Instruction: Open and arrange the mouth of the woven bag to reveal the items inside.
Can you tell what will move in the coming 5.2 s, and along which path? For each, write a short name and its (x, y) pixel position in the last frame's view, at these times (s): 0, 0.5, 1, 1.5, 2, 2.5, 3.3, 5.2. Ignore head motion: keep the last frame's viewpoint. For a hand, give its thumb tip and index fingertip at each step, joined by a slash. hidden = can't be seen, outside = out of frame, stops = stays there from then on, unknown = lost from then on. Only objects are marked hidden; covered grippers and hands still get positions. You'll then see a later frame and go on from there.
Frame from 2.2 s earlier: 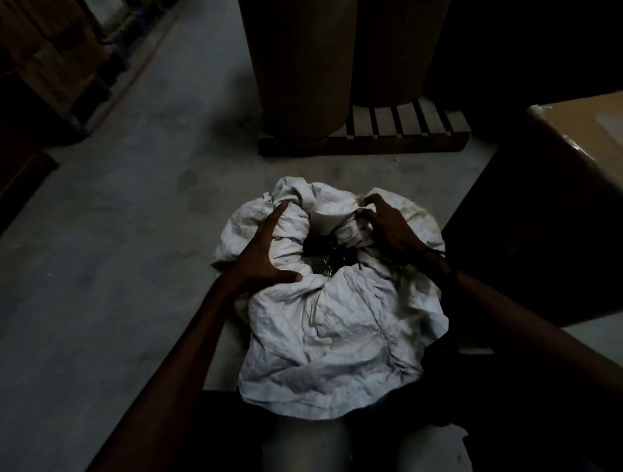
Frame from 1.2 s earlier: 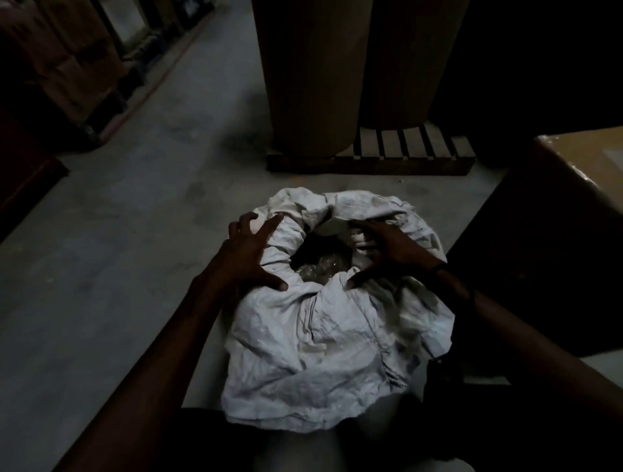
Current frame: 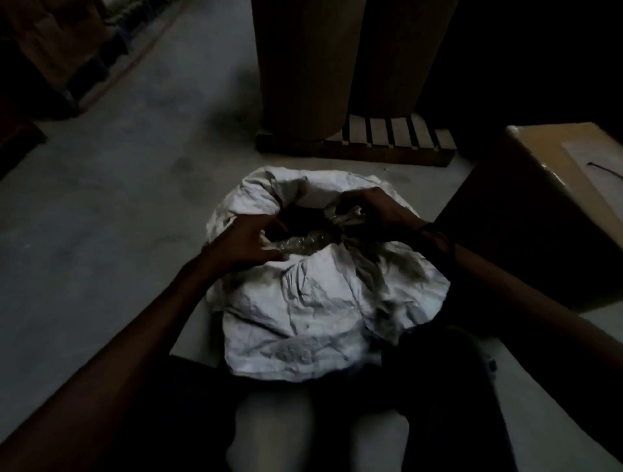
white woven sack: (323, 271) (315, 269) (314, 281) (316, 284) (317, 286) (316, 279) (315, 279) (315, 254)
left hand: (289, 260)/(285, 231) (321, 313)/(296, 308) (291, 311)/(296, 322) (292, 291)/(308, 276) (295, 330)/(301, 325) (260, 282)/(296, 271) (288, 333)/(293, 275) (289, 277)/(305, 239)
right hand: (341, 232)/(338, 214) (352, 288)/(392, 283) (358, 284)/(350, 275) (358, 283)/(353, 282) (383, 294)/(370, 275) (375, 285)/(368, 297) (332, 328)/(332, 257) (332, 264)/(328, 239)

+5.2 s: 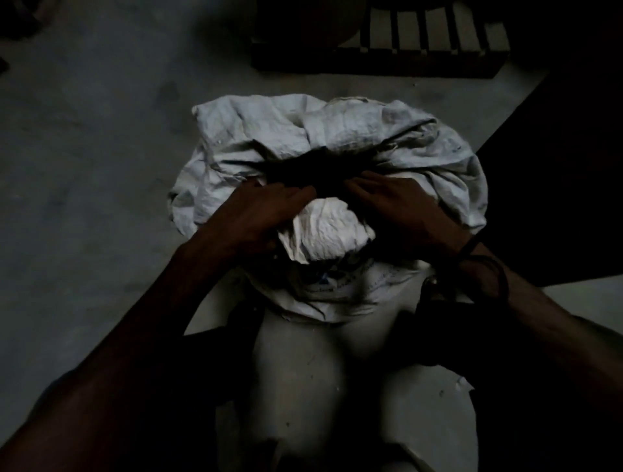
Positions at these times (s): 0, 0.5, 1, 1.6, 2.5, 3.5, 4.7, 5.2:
white woven sack: (326, 204) (331, 204) (335, 203) (330, 201) (333, 206) (334, 207) (331, 210) (337, 213)

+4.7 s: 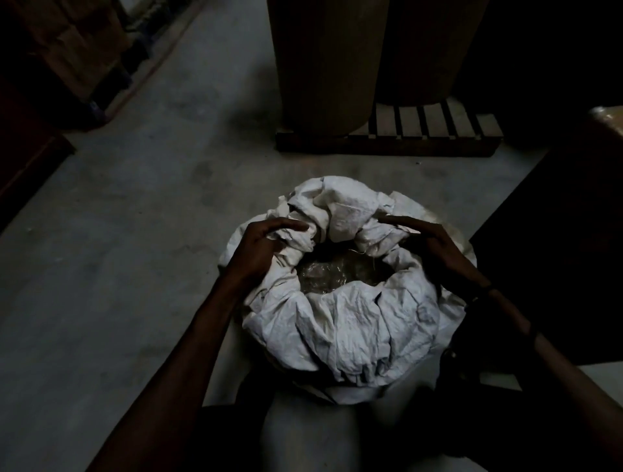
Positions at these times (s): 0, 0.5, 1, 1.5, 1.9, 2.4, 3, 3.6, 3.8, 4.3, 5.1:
white woven sack: (346, 289) (351, 292) (353, 291) (342, 289) (349, 291) (349, 298) (347, 302) (349, 301) (349, 298) (349, 297) (338, 276)
left hand: (278, 254)/(305, 230) (279, 238)/(304, 232) (258, 227)/(288, 224) (295, 207)/(284, 195) (319, 190)/(315, 209) (341, 240)/(326, 211) (312, 220)/(305, 213) (305, 231)/(284, 218) (298, 211)/(290, 215) (313, 232)/(304, 227) (325, 223)/(304, 179)
right hand: (407, 247)/(385, 225) (413, 248)/(387, 229) (412, 233)/(390, 234) (396, 201)/(400, 178) (347, 201)/(348, 177) (371, 192)/(370, 193) (349, 207)/(370, 225) (373, 198)/(391, 194) (376, 207)/(403, 190) (399, 196)/(421, 192) (368, 255)/(362, 205)

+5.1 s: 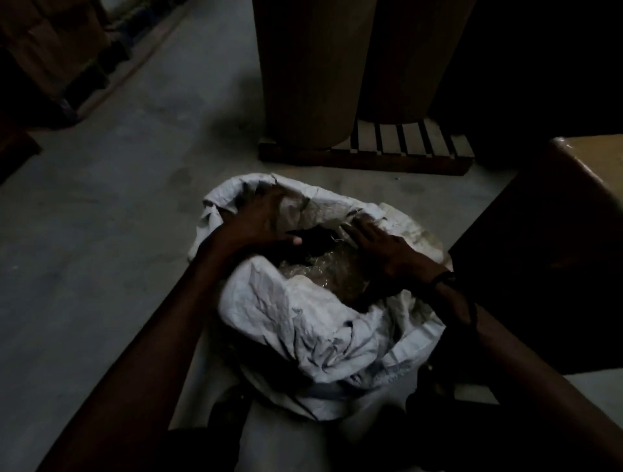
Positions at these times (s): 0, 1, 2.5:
white woven sack: (321, 292) (326, 312) (325, 330)
left hand: (310, 239)/(289, 193) (285, 250)/(290, 228) (343, 374)/(322, 292)
right hand: (352, 271)/(346, 221) (360, 266)/(352, 231) (394, 307)/(375, 297)

